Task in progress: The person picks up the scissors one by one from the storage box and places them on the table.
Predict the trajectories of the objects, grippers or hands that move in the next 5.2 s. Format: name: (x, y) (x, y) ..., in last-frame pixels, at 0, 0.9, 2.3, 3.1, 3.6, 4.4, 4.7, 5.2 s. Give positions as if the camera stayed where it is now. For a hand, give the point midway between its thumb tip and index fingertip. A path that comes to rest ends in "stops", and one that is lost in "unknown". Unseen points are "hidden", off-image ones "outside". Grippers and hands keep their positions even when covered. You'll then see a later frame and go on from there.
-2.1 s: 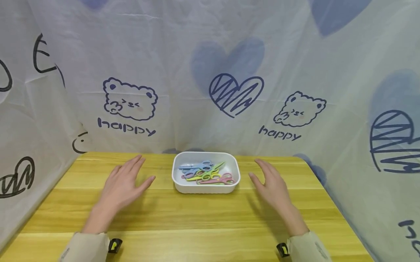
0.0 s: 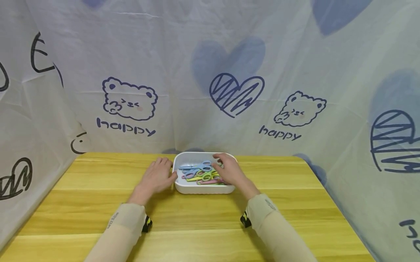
light blue scissors: (198, 167) (198, 167) (198, 169) (200, 168) (201, 165) (205, 159) (212, 157) (228, 161)
right hand: (211, 158) (207, 161) (203, 166) (204, 164) (206, 163) (212, 159) (219, 158) (236, 164)

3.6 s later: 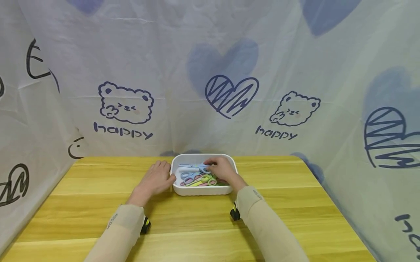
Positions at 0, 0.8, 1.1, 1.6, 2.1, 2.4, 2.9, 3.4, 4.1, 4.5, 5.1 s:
light blue scissors: (199, 167) (203, 160) (209, 158) (225, 161) (246, 173) (256, 184) (264, 200) (266, 211) stops
right hand: (204, 164) (210, 160) (217, 159) (233, 164) (251, 175) (259, 184) (268, 198) (271, 210) (261, 204) stops

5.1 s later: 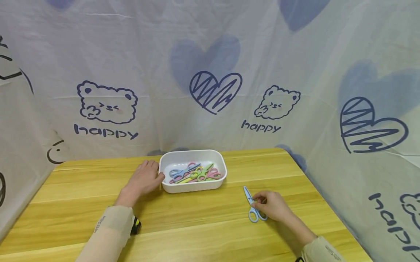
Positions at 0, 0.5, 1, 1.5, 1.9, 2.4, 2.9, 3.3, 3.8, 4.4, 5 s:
light blue scissors: (252, 204) (247, 195) stops
light green scissors: (204, 172) (204, 172) (204, 172) (204, 172) (204, 172) (204, 172) (204, 172) (196, 171) (193, 172) (189, 173) (188, 173)
right hand: (249, 198) (248, 194) (239, 174) (223, 159) (210, 157) (209, 156) (211, 156) (203, 158) (195, 161) (189, 165) (187, 169)

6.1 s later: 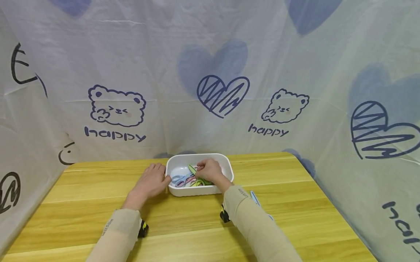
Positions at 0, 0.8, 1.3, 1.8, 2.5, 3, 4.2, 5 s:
light green scissors: (197, 175) (196, 175) (195, 175) (195, 174) (198, 170) (201, 162) (215, 165) (228, 180)
right hand: (195, 169) (194, 172) (193, 171) (193, 170) (195, 164) (198, 157) (214, 159) (228, 172)

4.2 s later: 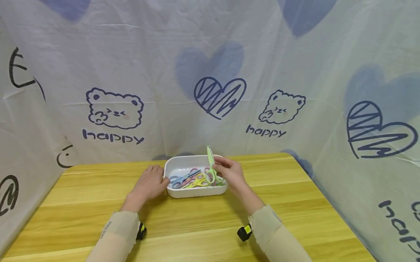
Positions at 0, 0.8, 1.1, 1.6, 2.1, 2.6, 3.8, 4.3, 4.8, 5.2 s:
light green scissors: (213, 166) (226, 181) (230, 189) (235, 200) (237, 213) (237, 216) stops
right hand: (212, 160) (225, 173) (229, 180) (232, 189) (234, 200) (234, 203) (237, 203) (237, 203) (237, 201) (235, 189)

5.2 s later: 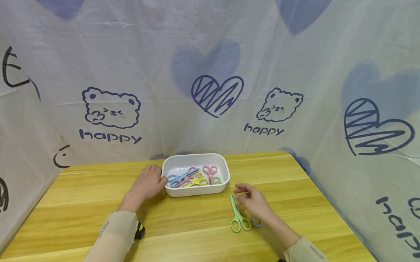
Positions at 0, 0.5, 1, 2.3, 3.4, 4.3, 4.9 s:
right hand: (233, 188) (231, 171) (225, 165) (212, 161) (185, 166) (182, 174) (181, 175)

